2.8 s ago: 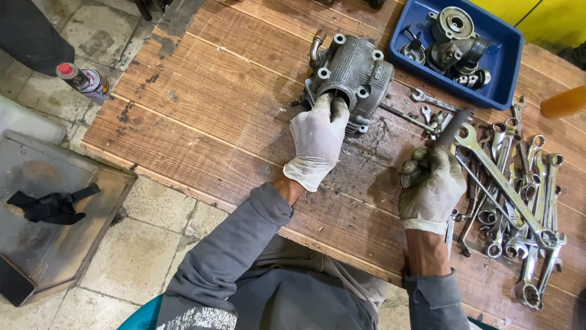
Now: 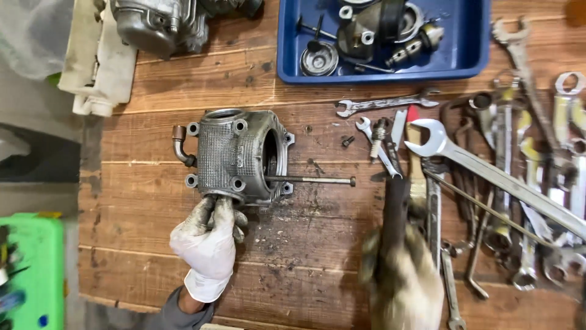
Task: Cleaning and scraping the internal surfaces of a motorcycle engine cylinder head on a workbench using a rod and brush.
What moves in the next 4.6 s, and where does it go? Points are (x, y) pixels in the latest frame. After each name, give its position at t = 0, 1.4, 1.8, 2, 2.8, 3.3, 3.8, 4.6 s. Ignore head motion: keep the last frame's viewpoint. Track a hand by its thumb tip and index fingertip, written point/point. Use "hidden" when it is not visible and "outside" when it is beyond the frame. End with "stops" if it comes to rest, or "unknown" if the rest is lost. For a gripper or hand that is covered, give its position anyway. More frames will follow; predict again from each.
dark tubular socket wrench: (396, 215) (364, 179) (380, 185) (378, 190) (370, 187) (371, 184) (374, 187) (366, 185)
left hand: (224, 198)/(234, 213) (221, 202)/(228, 207) (223, 202)/(228, 206) (223, 201)/(224, 201) stops
right hand: (401, 230)/(394, 217) (360, 215)/(370, 200) (373, 214)/(376, 201) (362, 217)/(362, 202) (361, 221)/(371, 202) (366, 220)/(381, 201) (369, 220)/(379, 206) (366, 216)/(371, 203)

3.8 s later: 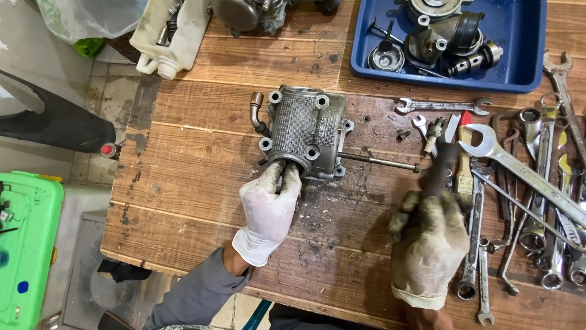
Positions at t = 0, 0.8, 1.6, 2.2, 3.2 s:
dark tubular socket wrench: (440, 171) (433, 168) (448, 175) (427, 171) (451, 176)
right hand: (432, 199)/(441, 189) (431, 195)/(433, 186) (430, 196)/(433, 182) (424, 200)/(422, 192) (431, 196)/(431, 185)

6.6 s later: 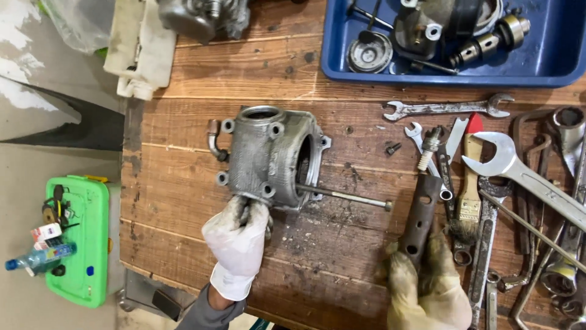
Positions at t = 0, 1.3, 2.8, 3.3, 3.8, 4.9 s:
grey metal cylinder head: (270, 156) (261, 170) (262, 163) (263, 164) (266, 163) (270, 158)
long steel bolt rod: (344, 196) (345, 188) (338, 195) (340, 194) (338, 195) (452, 187)
dark tubular socket wrench: (420, 218) (384, 240) stops
left hand: (254, 201)/(255, 212) (254, 206)/(252, 202) (254, 201)/(252, 203) (255, 202)/(251, 201) (255, 201)/(253, 202) (256, 196)/(248, 223)
right hand: (396, 255)/(438, 227) (374, 214)/(374, 211) (354, 211)/(362, 205) (359, 208)/(360, 204) (347, 216)/(360, 201) (435, 272)/(469, 226)

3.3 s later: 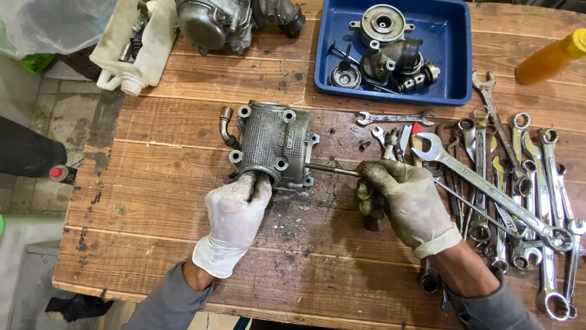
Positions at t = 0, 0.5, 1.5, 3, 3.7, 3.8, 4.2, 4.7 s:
grey metal cylinder head: (273, 145) (274, 145) (275, 143) (267, 155) (265, 156) (268, 153) (266, 156) (264, 159)
long steel bolt rod: (335, 171) (335, 170) (402, 180) stops
left hand: (262, 179)/(258, 179) (262, 179)/(258, 181) (262, 175)/(255, 199) (244, 179)/(245, 206) (257, 177)/(223, 140) (258, 179)/(226, 144) (261, 182)/(228, 142) (264, 180)/(223, 149)
right hand: (360, 169)/(357, 171) (351, 176)/(359, 165) (401, 240)/(421, 199) (338, 283)/(343, 264) (340, 283)/(342, 268) stops

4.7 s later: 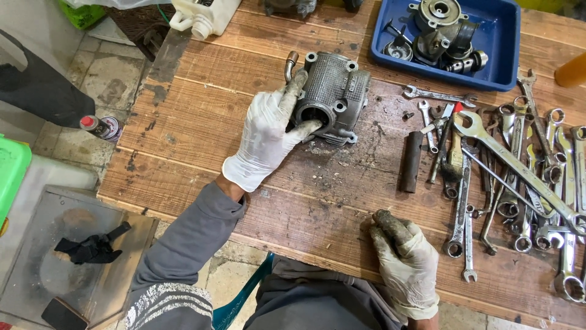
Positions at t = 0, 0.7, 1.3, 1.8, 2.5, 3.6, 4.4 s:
grey metal cylinder head: (330, 96) (330, 99) (331, 98) (336, 100) (348, 103) (341, 90) (340, 79)
red-tipped wooden brush: (455, 148) (455, 148) (455, 148) (455, 148) (455, 148) (451, 144) (385, 137)
left hand: (321, 120)/(298, 77) (311, 107)/(301, 82) (299, 97)/(303, 81) (305, 111)/(305, 99) (332, 149)/(353, 80) (335, 129)/(335, 72) (311, 90)/(318, 64)
right hand: (375, 231)/(380, 218) (376, 230)/(379, 217) (375, 232)/(381, 217) (383, 234)/(395, 208) outside (456, 131)/(466, 138) (381, 130)/(386, 113)

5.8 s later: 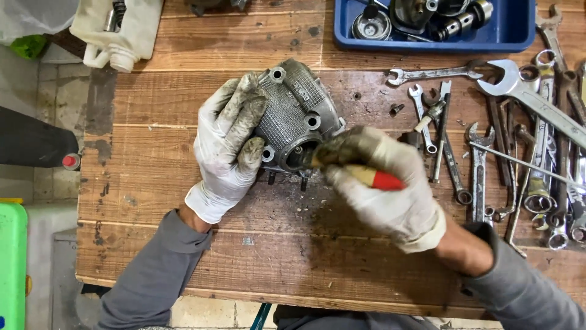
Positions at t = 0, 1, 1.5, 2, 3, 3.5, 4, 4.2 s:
grey metal cylinder head: (293, 117) (294, 117) (291, 119) (287, 123) (284, 121) (283, 122) (263, 126) (257, 120)
red-tipped wooden brush: (353, 171) (355, 187) (376, 194) (346, 204) (365, 189) (333, 199) (334, 205) (378, 207)
left hand: (257, 142)/(258, 102) (254, 143)/(258, 103) (254, 143)/(256, 104) (250, 145)/(255, 103) (251, 144)/(254, 102) (249, 144)/(255, 103) (252, 142)/(184, 80) (242, 134)/(200, 78)
right hand: (334, 191)/(329, 161) (338, 191)/(341, 170) (356, 203)/(360, 194) (327, 203)/(334, 210) (355, 192)/(364, 179) (319, 181)/(328, 194) (314, 221)/(317, 227) (336, 214)/(343, 206)

